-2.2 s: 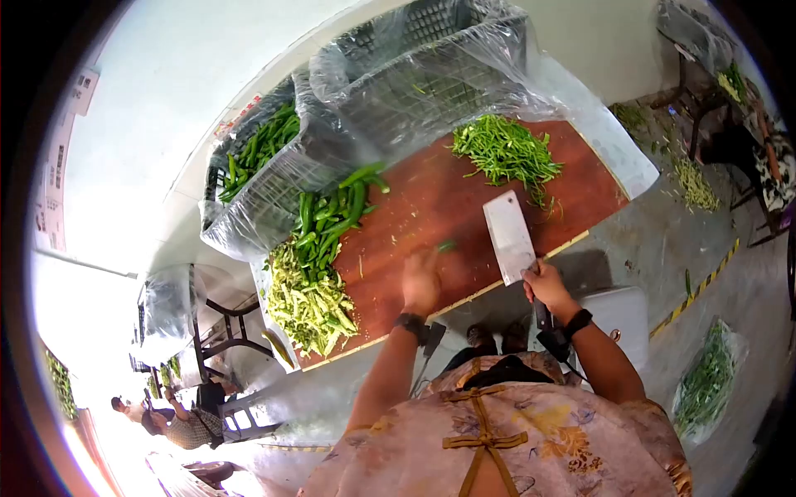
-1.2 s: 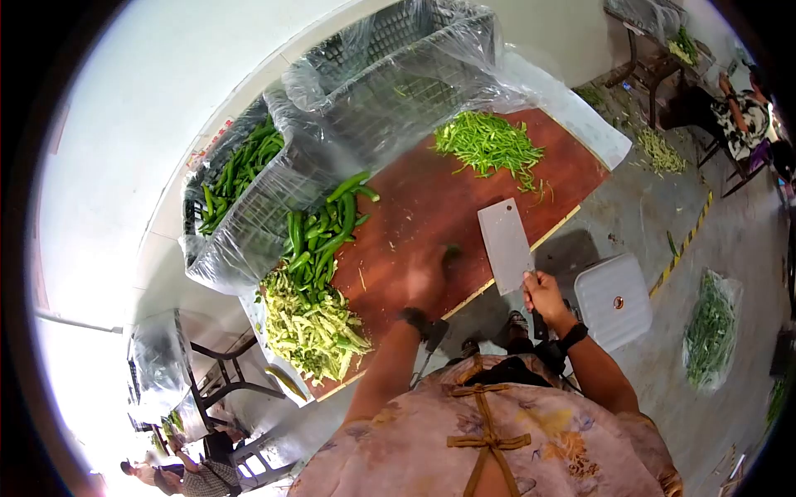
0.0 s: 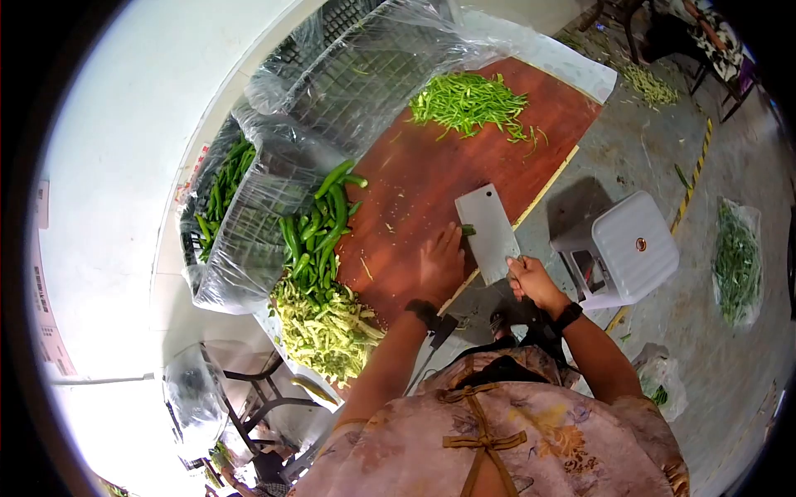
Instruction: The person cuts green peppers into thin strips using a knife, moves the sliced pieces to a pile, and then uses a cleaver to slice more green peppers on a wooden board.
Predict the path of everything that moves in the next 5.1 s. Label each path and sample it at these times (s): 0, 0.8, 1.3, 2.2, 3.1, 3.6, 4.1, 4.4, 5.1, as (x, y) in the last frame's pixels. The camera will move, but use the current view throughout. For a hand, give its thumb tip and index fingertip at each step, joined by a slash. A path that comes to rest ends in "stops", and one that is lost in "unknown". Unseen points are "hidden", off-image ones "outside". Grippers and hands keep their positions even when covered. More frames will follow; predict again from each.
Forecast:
steel cleaver: (489, 234) (484, 241) (474, 244) (465, 249) (454, 253) (451, 264) (454, 276) (449, 274) (446, 269)
curved green pepper: (463, 232) (454, 241) (458, 244) (459, 243) (454, 248) (449, 245) (444, 243) (437, 238) (402, 238)
left hand: (460, 251)/(457, 227) (436, 269)/(435, 244) (439, 269)/(440, 245) (447, 271)/(442, 242) (444, 289)/(432, 256) unknown
right hand: (507, 256)/(515, 269) (503, 263)/(514, 275) (496, 265)/(505, 276) (496, 285)/(495, 290) (493, 281)/(492, 284) (495, 286)/(496, 291) (493, 296)/(496, 302) (486, 296)/(490, 300) (488, 291)/(495, 285)

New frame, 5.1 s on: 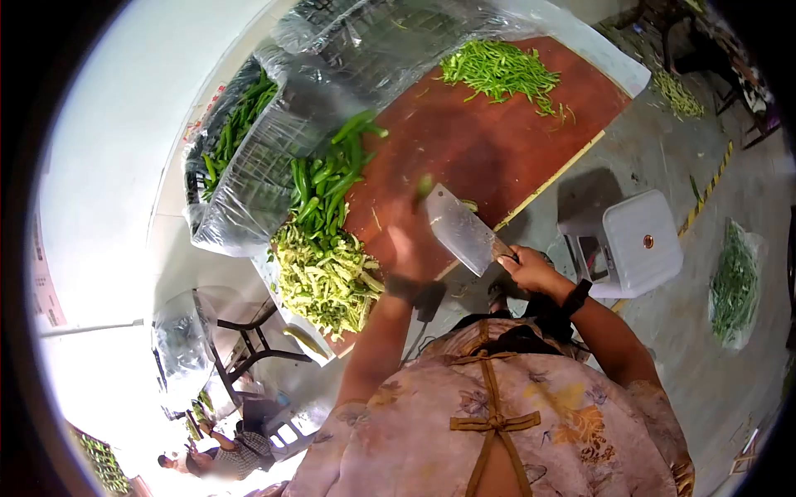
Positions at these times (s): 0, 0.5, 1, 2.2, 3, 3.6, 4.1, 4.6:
steel cleaver: (460, 230) (490, 183) (498, 181) (513, 192) (481, 185) (476, 189) (447, 174) (438, 143)
curved green pepper: (423, 190) (381, 207) stops
green pepper half: (470, 205) (452, 203) (451, 188) (458, 177) (430, 183) (430, 181) (426, 176) (423, 171)
left hand: (432, 199)/(426, 182) (431, 220)/(425, 208) (441, 208)/(435, 200) (475, 221)/(470, 203) (487, 221)/(469, 195) (491, 224)/(476, 200) (488, 220)/(472, 194) (450, 203)/(447, 185)
right hand: (500, 258)/(506, 253) (544, 232)/(541, 214) (545, 230)/(532, 195) (567, 239)/(549, 207) (537, 226)/(517, 196) (522, 229)/(509, 203) (492, 210)/(479, 185) (486, 175)/(473, 152)

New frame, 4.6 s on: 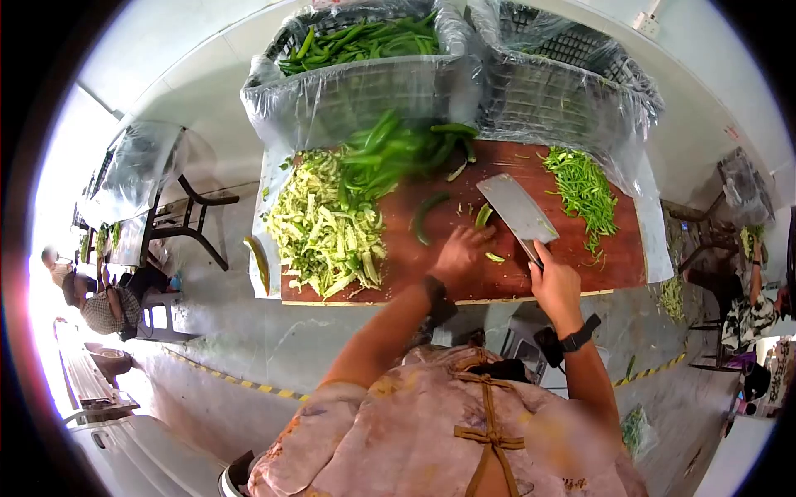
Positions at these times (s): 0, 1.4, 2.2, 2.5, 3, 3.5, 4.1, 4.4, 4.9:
steel cleaver: (519, 211) (516, 258) (476, 212) (509, 230) (519, 257) (479, 214) (545, 264) (532, 279) (528, 272)
curved green pepper: (422, 210) (422, 210) (422, 210) (422, 210) (422, 210) (422, 210) (422, 210) (435, 210) (457, 210)
green pepper half: (484, 216) (479, 215) (473, 221) (471, 224) (473, 219) (478, 242) (490, 186) (506, 175) (506, 175)
left hand: (483, 257)/(492, 242) (480, 273)/(483, 249) (476, 262)/(481, 250) (474, 263)/(481, 246) (471, 267)/(479, 249) (474, 268)/(481, 252) (477, 222)/(485, 211) (443, 216)/(440, 199) (460, 229)/(459, 221)
right hand: (532, 263)/(536, 239) (526, 313)/(533, 288) (493, 257)/(495, 233) (533, 278)/(534, 252) (538, 308)/(540, 282) (499, 259)/(500, 235) (553, 317)/(561, 297) (542, 333)/(551, 311) (541, 326)/(548, 303)

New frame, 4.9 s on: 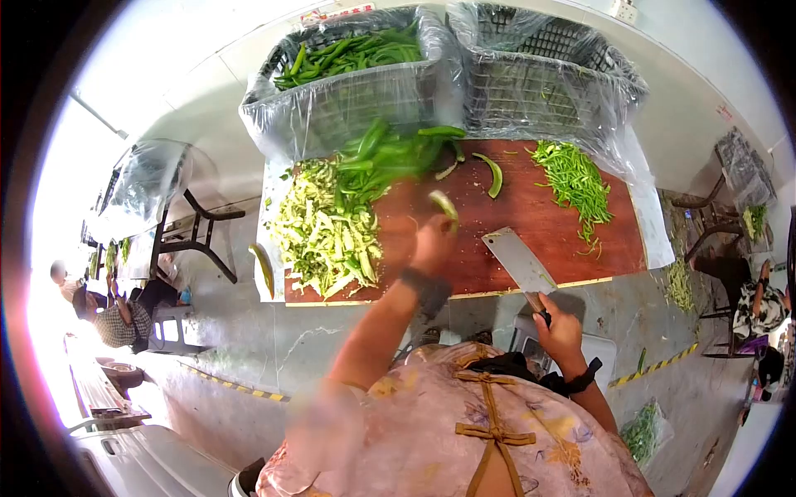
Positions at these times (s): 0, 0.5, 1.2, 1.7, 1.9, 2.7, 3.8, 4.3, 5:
steel cleaver: (520, 262) (510, 261) (499, 247) (492, 240) (476, 215) (475, 222) (502, 238) (499, 247) (486, 236)
curved green pepper: (444, 205) (464, 222) (455, 220) (452, 222) (459, 231) (448, 233) (442, 208) (453, 214) (448, 210)
left hand: (452, 225)/(450, 218) (458, 253)/(464, 245) (460, 254)/(466, 246) (462, 254)/(469, 245) (462, 255)/(467, 246) (464, 255)/(469, 245) (459, 248)/(460, 232) (474, 268)/(475, 249) (471, 266)/(474, 249)
right hand: (537, 315)/(542, 291) (527, 315)/(531, 289) (518, 299)/(520, 273) (511, 290)/(512, 264) (492, 261)/(492, 238) (498, 265)/(497, 242) (522, 293)/(526, 267) (522, 296)/(522, 272) (505, 286)/(505, 262)

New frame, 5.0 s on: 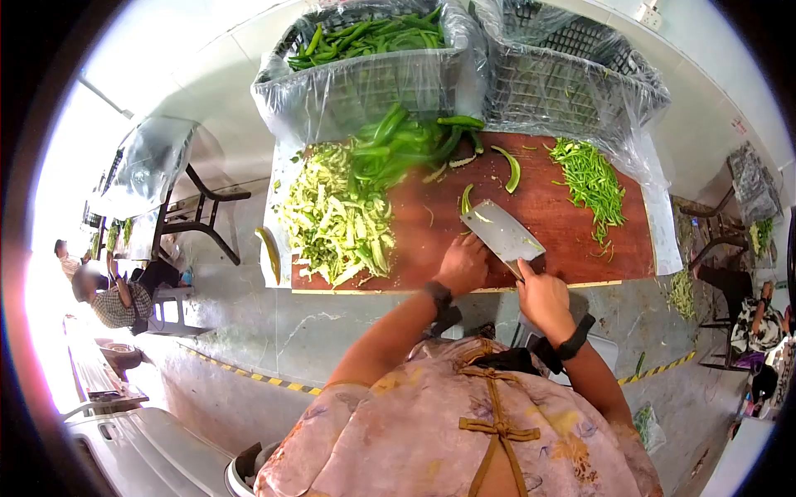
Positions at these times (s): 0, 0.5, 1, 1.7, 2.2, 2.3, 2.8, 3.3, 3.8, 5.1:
steel cleaver: (504, 232) (501, 230) (488, 210) (487, 214) (505, 215) (507, 219) (485, 200) (555, 217) (566, 262) (545, 280)
curved green pepper: (465, 203) (461, 196) (453, 186) (449, 183) (459, 188) (466, 195) (468, 219) (492, 205) (529, 182) (529, 182)
left hand: (485, 261)/(489, 243) (480, 260)/(481, 245) (480, 252)/(482, 233) (483, 256)/(486, 234) (475, 223)/(475, 219) (478, 232)/(479, 228) (482, 243)/(482, 239) (501, 217)/(504, 212) (469, 180)/(472, 166) (489, 255)/(498, 239)
right hand: (520, 283)/(521, 259) (518, 280)/(519, 254) (504, 258)/(505, 233) (501, 260)/(503, 235) (526, 263)/(526, 238) (527, 269)/(529, 243) (501, 250)/(504, 226) (562, 269)/(570, 247) (566, 313)/(577, 293) (544, 321)/(535, 331)

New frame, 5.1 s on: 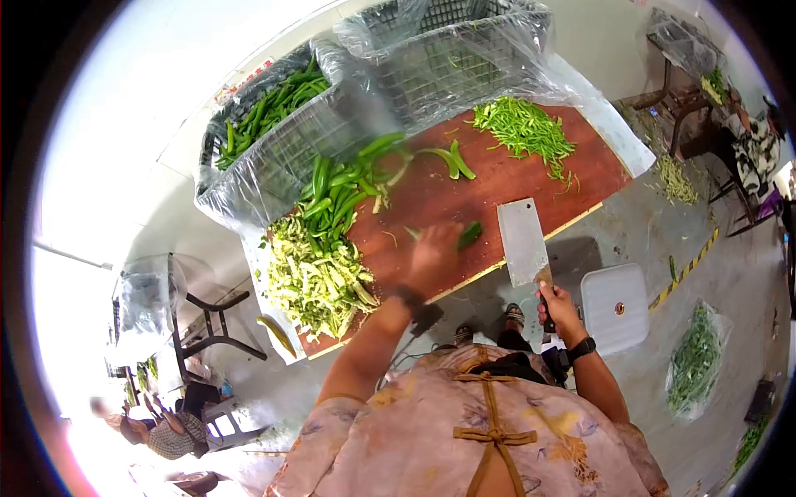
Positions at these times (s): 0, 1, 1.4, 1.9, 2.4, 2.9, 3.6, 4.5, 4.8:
steel cleaver: (524, 241) (508, 257) (506, 260) (498, 262) (497, 265) (481, 260) (475, 253) (460, 240) (461, 249)
long dark green pepper: (450, 240) (448, 246) (449, 246) (450, 248) (453, 251) (458, 246) (460, 243) (467, 243) (471, 248)
left hand: (456, 246)/(457, 227) (470, 264)/(477, 235) (472, 264)/(478, 235) (475, 265)/(477, 231) (442, 252)/(446, 222) (448, 249)/(446, 222) (445, 245)/(433, 219) (439, 259)/(431, 235) (438, 272)/(429, 245)
right hand: (542, 279)/(539, 292) (531, 293)/(530, 309) (527, 300)/(529, 316) (513, 301)/(515, 315) (519, 303)/(521, 318) (500, 298)/(502, 314) (493, 291)/(495, 307) (478, 276)/(481, 291) (481, 288)/(484, 303)

